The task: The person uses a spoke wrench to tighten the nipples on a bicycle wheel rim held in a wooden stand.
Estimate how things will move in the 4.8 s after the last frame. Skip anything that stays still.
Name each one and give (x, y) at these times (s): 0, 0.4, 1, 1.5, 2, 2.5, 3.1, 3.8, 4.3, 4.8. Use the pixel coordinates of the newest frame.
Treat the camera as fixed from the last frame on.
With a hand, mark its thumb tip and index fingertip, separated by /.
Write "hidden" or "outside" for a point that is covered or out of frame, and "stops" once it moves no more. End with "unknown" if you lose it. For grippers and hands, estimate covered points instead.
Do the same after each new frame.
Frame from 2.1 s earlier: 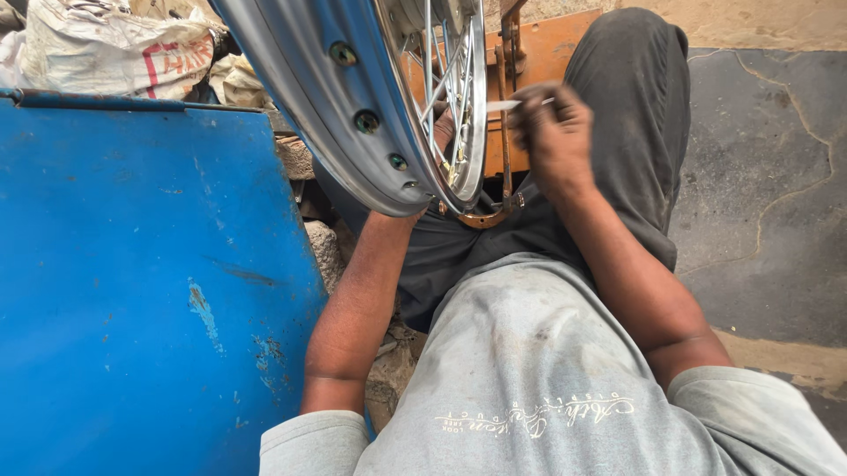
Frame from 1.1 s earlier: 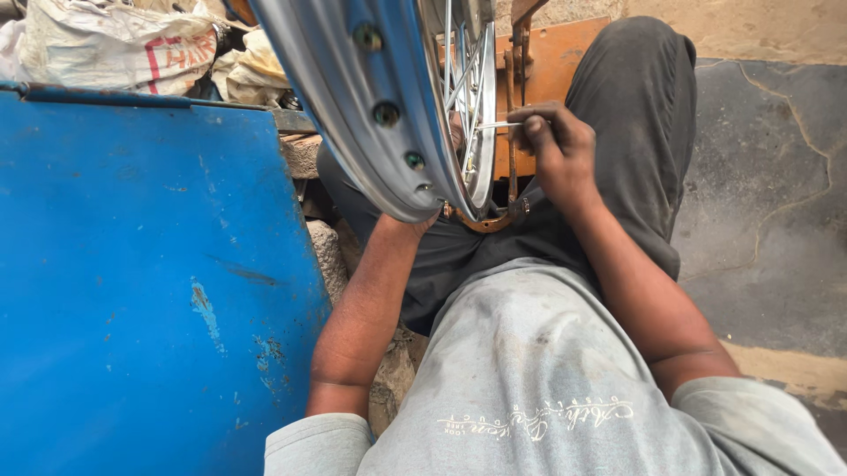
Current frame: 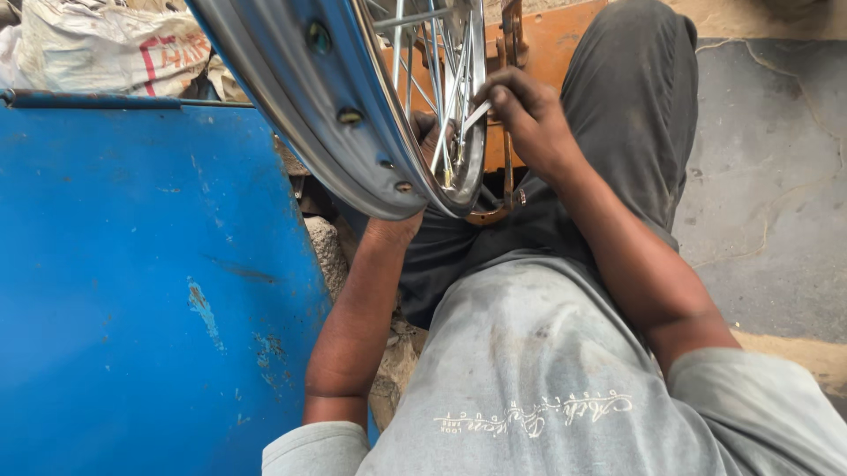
small metal spoke wrench: (482, 111) (498, 146) (500, 126) (491, 108) (500, 155) (497, 146) (498, 156) (513, 121) (497, 128) (503, 141)
left hand: (440, 129)/(442, 126) (443, 136)/(441, 130) (441, 137)/(437, 131) (440, 167)/(424, 133) (440, 171)/(426, 145) (441, 143)/(441, 143) (437, 165)/(431, 144) unknown
right hand: (493, 95)/(483, 106) (497, 153)/(497, 150) (507, 123)/(508, 126) (509, 96)/(502, 99) (489, 149)/(494, 144) (492, 151)/(495, 148) (491, 166)/(498, 163) (525, 109)/(525, 114) (501, 119)/(496, 120) (487, 141)/(489, 141)

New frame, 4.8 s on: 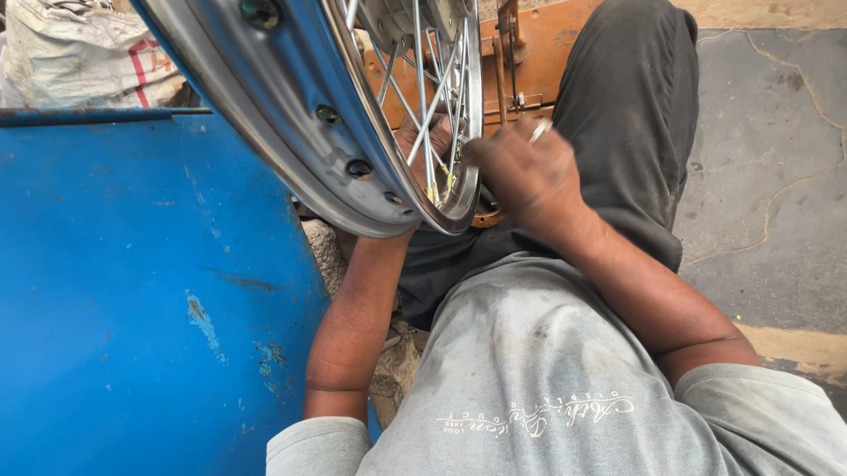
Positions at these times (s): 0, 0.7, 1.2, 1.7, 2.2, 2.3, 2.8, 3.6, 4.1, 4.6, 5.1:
small metal spoke wrench: (498, 143) (512, 131) (501, 140) (511, 106) (488, 121) (510, 104) (484, 120) (513, 119) (508, 109) (493, 121) (493, 121)
right hand: (482, 143)/(484, 142) (510, 133)/(511, 134) (482, 150)/(486, 141) (520, 98)/(514, 106) (500, 102)/(495, 109) (516, 95)/(514, 103) (513, 103)/(509, 107) (505, 120)/(502, 124) (517, 98)/(515, 103) (507, 101)/(502, 110) (495, 113)/(490, 115)

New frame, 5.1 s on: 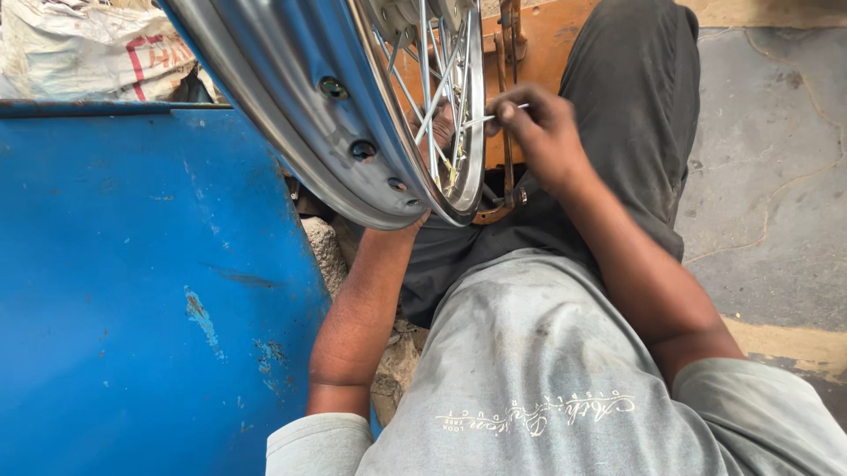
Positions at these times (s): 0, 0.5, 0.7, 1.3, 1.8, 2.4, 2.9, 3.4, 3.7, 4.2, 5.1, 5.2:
small metal spoke wrench: (494, 116) (501, 124) (490, 113) (494, 111) (503, 136) (518, 106) (499, 132) (517, 110) (500, 128) (502, 130) (490, 142) (487, 145)
right hand: (495, 108)/(490, 110) (484, 129)/(481, 126) (504, 96)/(496, 101) (506, 96)/(499, 102) (492, 134)/(499, 134) (527, 99)/(519, 106) (481, 139)/(491, 136) (526, 99)/(521, 106) (489, 133)/(495, 131) (476, 136)/(492, 137) (477, 152)/(484, 148) (481, 154)/(484, 150)

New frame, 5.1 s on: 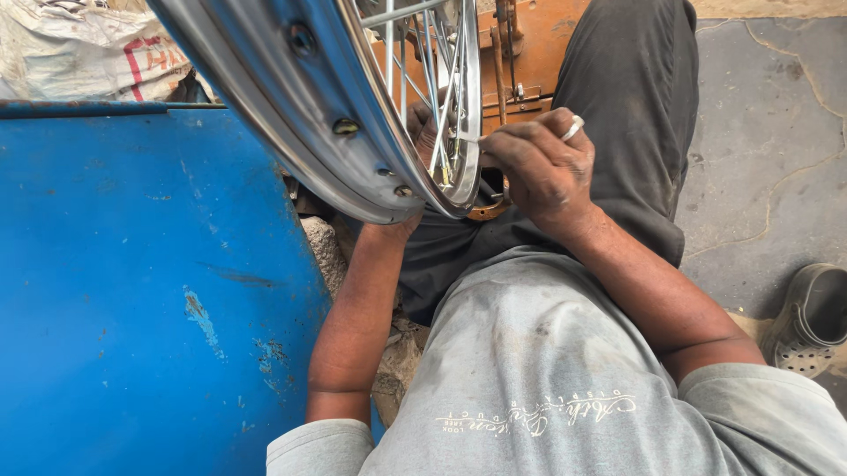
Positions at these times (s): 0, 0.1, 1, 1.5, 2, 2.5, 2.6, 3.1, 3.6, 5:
small metal spoke wrench: (490, 139) (487, 142) (481, 124) (498, 151) (504, 147) (496, 158) (504, 157) (516, 148) (497, 147) (488, 122)
left hand: (445, 154)/(437, 130) (445, 154)/(437, 130) (433, 137)/(436, 132) (429, 142)/(435, 133) (404, 169)/(430, 140) (431, 155)/(441, 145) (439, 148)/(448, 137) (434, 144)/(435, 134) (439, 139)/(449, 122) (417, 147)/(434, 119)
right hand: (476, 149)/(484, 145) (480, 151)/(483, 147) (493, 109)/(489, 109) (492, 152)/(494, 147) (508, 145)/(515, 138) (493, 161)/(501, 154) (485, 166)/(493, 156) (506, 147)/(502, 148) (496, 151)/(504, 147) (513, 92)/(505, 95)

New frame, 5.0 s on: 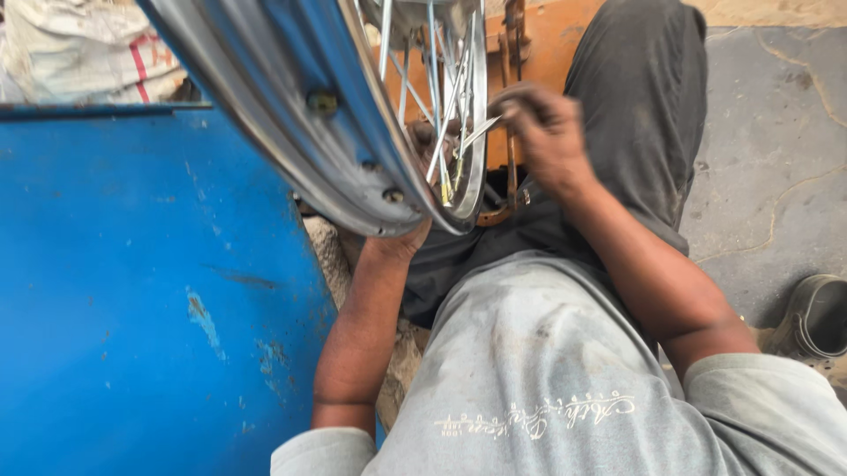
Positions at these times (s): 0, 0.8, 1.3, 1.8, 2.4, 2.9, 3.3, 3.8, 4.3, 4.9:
small metal spoke wrench: (486, 127) (493, 154) (479, 116) (490, 164) (476, 112) (488, 152) (480, 109) (486, 132) (495, 138) (499, 98)
left hand: (414, 152)/(431, 124) (443, 135)/(448, 118) (422, 152)/(444, 129) (435, 141)/(448, 118) (420, 156)/(443, 117) (417, 145)/(439, 113) (419, 148)/(444, 116) (423, 148)/(432, 120) (424, 140)/(434, 113) (427, 140)/(422, 110)
right hand: (510, 97)/(503, 100) (484, 167)/(497, 160) (491, 101)/(483, 97) (483, 167)/(501, 160) (494, 93)/(487, 88) (476, 160)/(489, 152) (496, 92)/(492, 89) (497, 126)/(494, 126) (489, 144)/(502, 136) (517, 89)/(508, 93)

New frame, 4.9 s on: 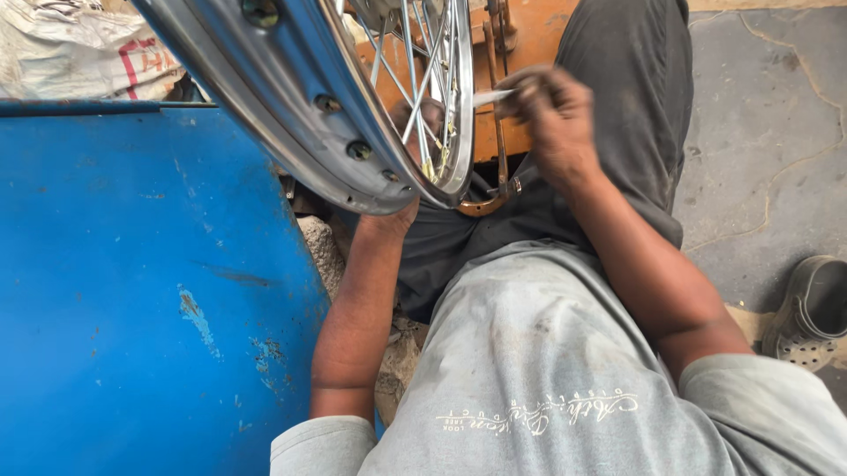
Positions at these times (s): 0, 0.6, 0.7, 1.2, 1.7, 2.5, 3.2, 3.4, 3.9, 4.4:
small metal spoke wrench: (496, 95) (483, 106) (479, 105) (490, 112) (487, 109) (486, 107) (496, 101) (490, 114) (505, 118) (482, 108)
left hand: (425, 137)/(420, 108) (434, 101)/(442, 91) (438, 103)/(443, 94) (439, 94)/(453, 89) (441, 95)/(452, 87) (442, 93)/(452, 105) (436, 87)/(448, 100) (437, 84)/(453, 98) (431, 87)/(447, 104) (430, 91)/(445, 105)
right hand: (515, 86)/(505, 90) (474, 103)/(478, 108) (489, 84)/(482, 94) (464, 117)/(478, 114) (478, 109)/(489, 107) (480, 108)/(488, 108) (502, 94)/(507, 97) (468, 121)/(482, 113) (467, 128)/(481, 121) (490, 97)/(483, 101)

